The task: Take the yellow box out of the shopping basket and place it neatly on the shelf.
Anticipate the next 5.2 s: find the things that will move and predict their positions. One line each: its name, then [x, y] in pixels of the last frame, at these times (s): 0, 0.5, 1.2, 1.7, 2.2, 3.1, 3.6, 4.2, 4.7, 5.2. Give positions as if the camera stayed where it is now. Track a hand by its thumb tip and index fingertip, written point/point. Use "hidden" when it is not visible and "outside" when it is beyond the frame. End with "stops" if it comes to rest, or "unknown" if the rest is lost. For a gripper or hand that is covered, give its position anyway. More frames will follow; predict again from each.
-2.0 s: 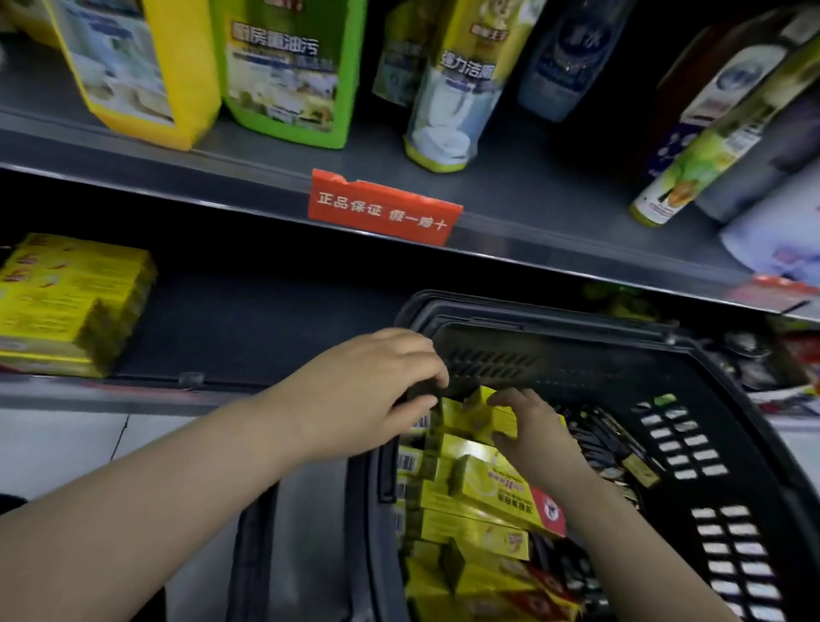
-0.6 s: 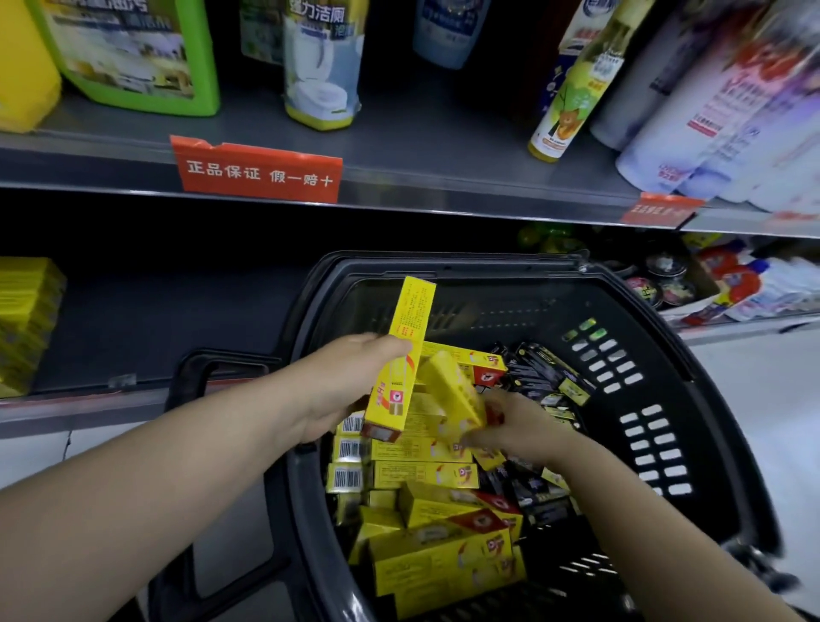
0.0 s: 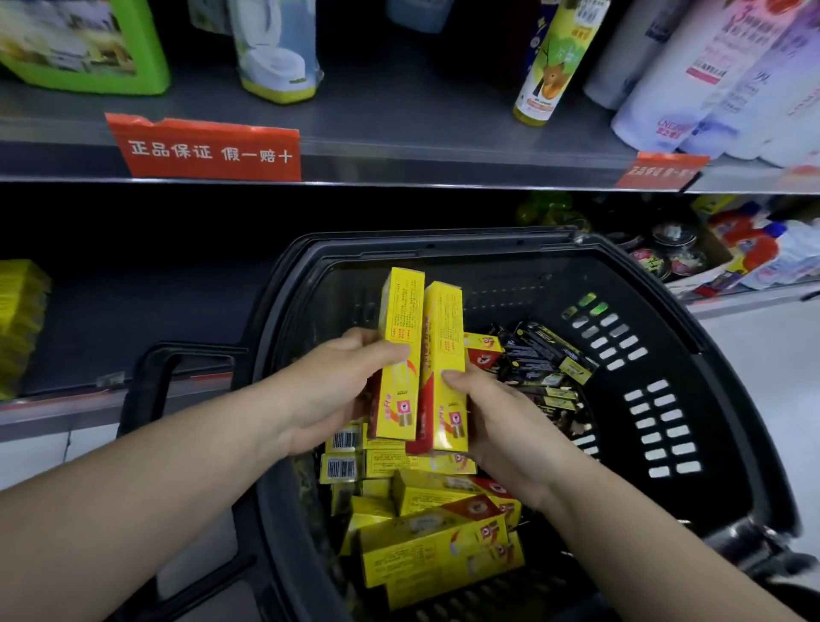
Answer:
yellow shoe polish box: [398, 353] [384, 365] [356, 332] [135, 338] outside outside outside outside outside outside
yellow shoe polish box: [443, 367] [421, 377] [392, 337] [140, 338] outside outside outside outside outside outside
yellow shoe polish box: [433, 539] [426, 541] [431, 362] [201, 341] [33, 327] outside outside outside stops
left hand: [411, 349]/[410, 348] [419, 401]/[409, 355] [388, 357]/[399, 330] [116, 350]/[169, 343] outside outside outside outside outside outside
right hand: [432, 372]/[411, 361] [467, 555]/[448, 490] [422, 358]/[440, 387] [174, 311]/[205, 237] [2, 273]/[44, 290] outside outside outside outside outside

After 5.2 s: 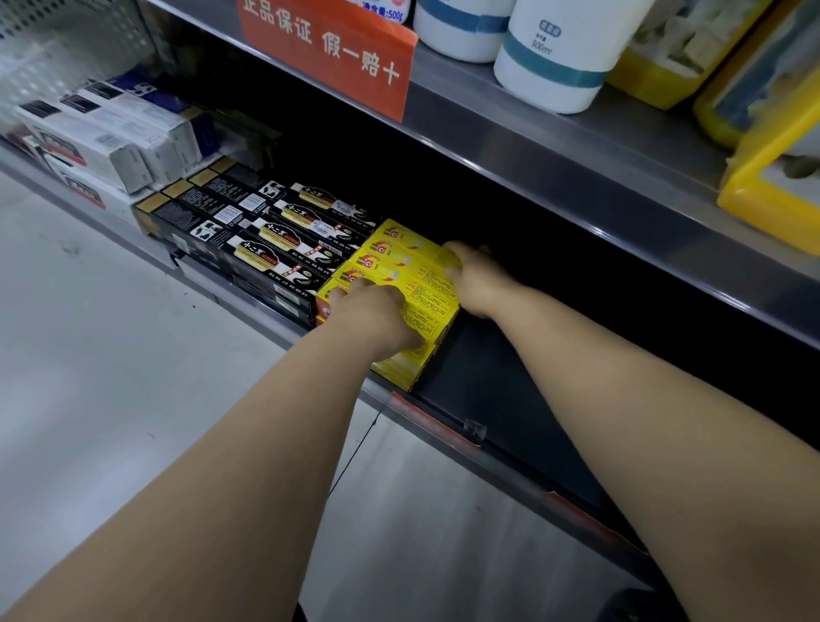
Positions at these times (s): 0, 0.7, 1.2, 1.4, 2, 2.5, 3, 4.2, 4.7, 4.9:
yellow shoe polish box: [382, 312] [364, 315] stops
left hand: [425, 330]/[403, 299] [701, 460]/[695, 426] outside outside outside outside outside outside unknown
right hand: [447, 264]/[447, 240] [723, 456]/[722, 434] outside outside outside outside outside unknown

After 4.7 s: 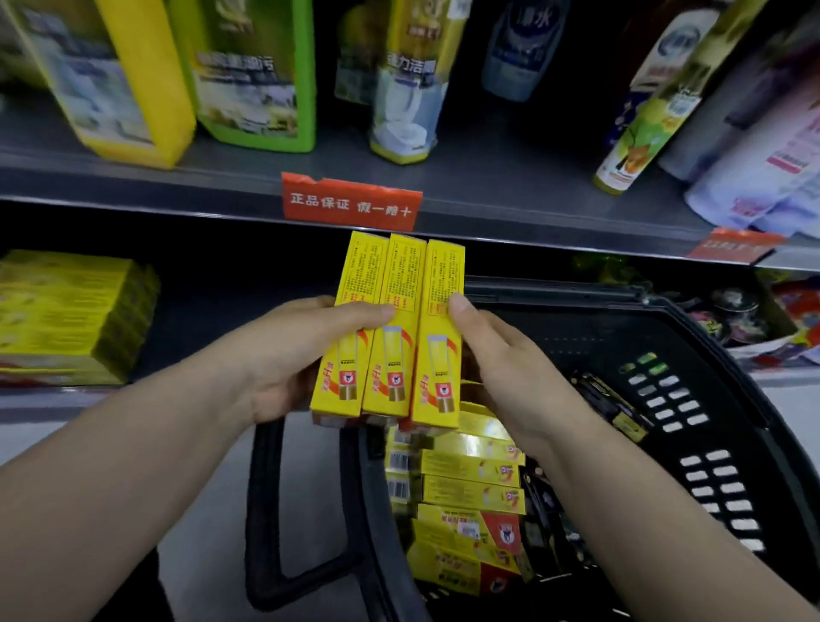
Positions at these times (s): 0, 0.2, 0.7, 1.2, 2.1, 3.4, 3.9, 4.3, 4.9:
yellow shoe polish box: [350, 327] [280, 319] [43, 340] outside outside outside [47, 328] [20, 320] [21, 330]
yellow shoe polish box: [395, 328] [324, 319] [85, 331] outside [3, 306] hidden [32, 279] [33, 296] [32, 305]
yellow shoe polish box: [439, 335] [374, 325] [181, 303] [71, 243] [75, 244] hidden [77, 246] stops
left hand: [398, 323]/[401, 326] [323, 314]/[343, 330] [72, 318]/[80, 337] outside outside outside outside outside [202, 290]/[189, 267]
right hand: [446, 299]/[421, 330] [379, 276]/[366, 301] [185, 265]/[207, 277] [100, 245]/[109, 228] [113, 256]/[114, 230] outside [21, 281]/[38, 255] [25, 344]/[25, 272] [189, 326]/[172, 301]

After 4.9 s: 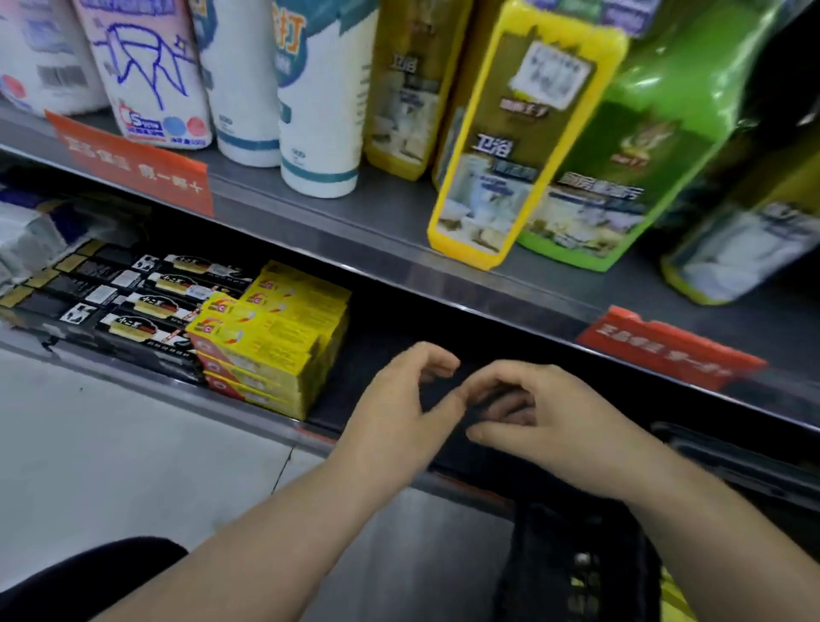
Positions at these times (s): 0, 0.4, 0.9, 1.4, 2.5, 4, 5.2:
yellow shoe polish box: hidden outside outside outside outside [789, 596] [153, 340]
yellow shoe polish box: hidden outside outside hidden outside [706, 559] [204, 329]
yellow shoe polish box: hidden outside outside outside outside [764, 588] [325, 283]
left hand: [466, 392]/[466, 368] outside/[757, 572] outside outside/[755, 593] [804, 597]/[749, 548] [745, 603]/[676, 506] [201, 329]/[184, 324]
right hand: [458, 437]/[450, 405] [713, 576]/[724, 571] outside/[665, 586] outside/[739, 607] outside [797, 548]/[712, 570] [341, 282]/[357, 284]

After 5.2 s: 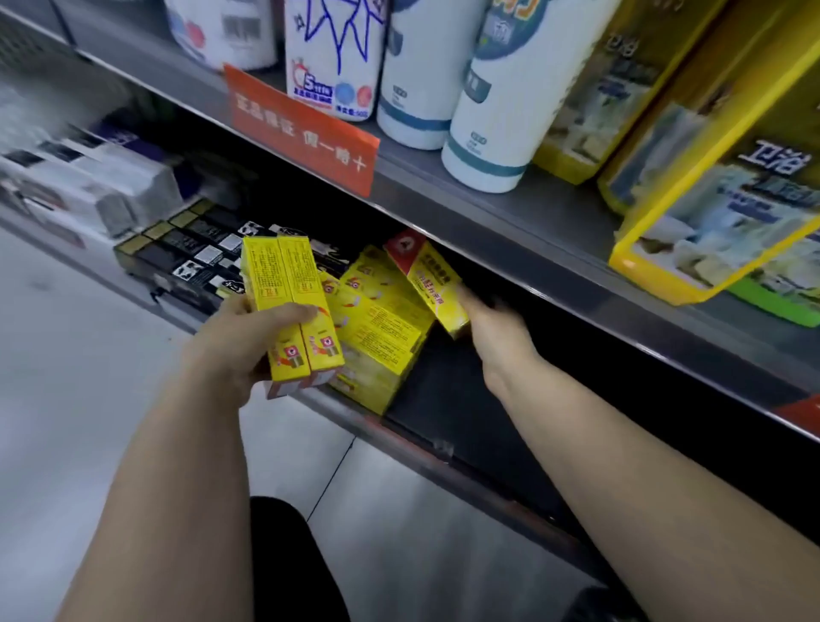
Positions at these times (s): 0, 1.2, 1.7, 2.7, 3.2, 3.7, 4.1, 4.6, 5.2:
yellow shoe polish box: [274, 315] [310, 308] [289, 303] [344, 312] [417, 255] [401, 264] stops
yellow shoe polish box: [311, 309] [360, 317] [419, 254] [399, 272] [390, 281] stops
yellow shoe polish box: [432, 280] hidden [379, 298] stops
left hand: [315, 310]/[292, 300] [351, 315]/[361, 300] [300, 269]/[318, 299] [359, 294]/[360, 308] [356, 304]/[353, 282] [373, 316]/[361, 285] [549, 395]/[561, 371] outside outside
right hand: [455, 282]/[464, 285] [370, 338]/[361, 247] [432, 280]/[452, 260] [357, 333]/[339, 269] [433, 268]/[452, 247] [418, 279]/[439, 254] [576, 453]/[572, 430] outside outside

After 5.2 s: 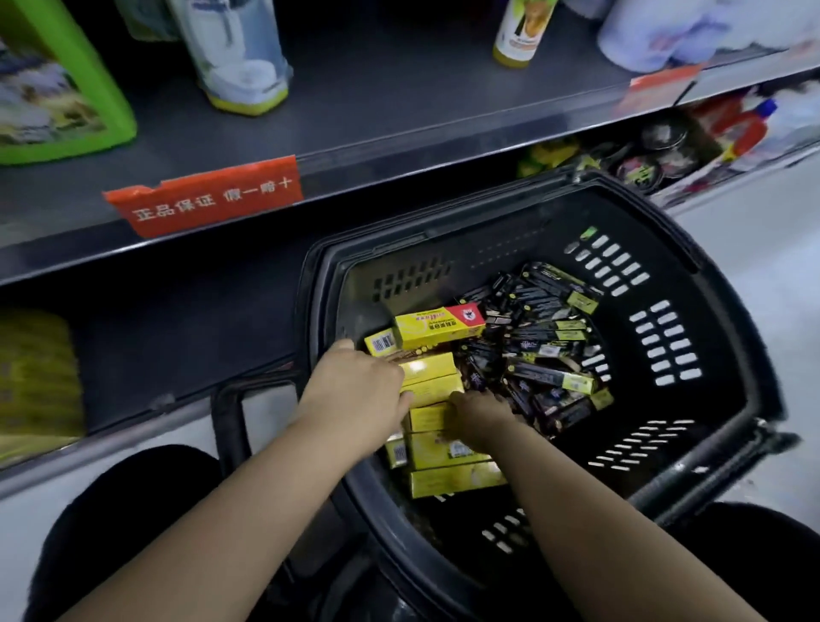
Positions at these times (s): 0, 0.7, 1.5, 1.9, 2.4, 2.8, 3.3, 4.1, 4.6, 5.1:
yellow shoe polish box: [442, 417] [475, 366] [498, 358] [505, 346] [531, 334] [471, 319] [173, 455] outside outside outside
yellow shoe polish box: [451, 449] [451, 449] [451, 449] [467, 433] [514, 372] [481, 332] [278, 375] [125, 389] [120, 377] [7, 360]
left hand: [418, 383]/[389, 383] [467, 355]/[425, 358] [481, 363]/[445, 301] [492, 354]/[454, 301] [506, 341]/[467, 283] [454, 298]/[434, 294] [258, 430]/[247, 367] [68, 427]/[55, 412] [52, 429]/[39, 423] outside
right hand: [455, 420]/[456, 401] [429, 355]/[431, 344] [470, 426]/[469, 410] [484, 462]/[468, 409] [493, 356]/[492, 353] [496, 295]/[458, 286] [233, 346]/[234, 306] [26, 398]/[64, 392] [18, 379]/[26, 338] outside

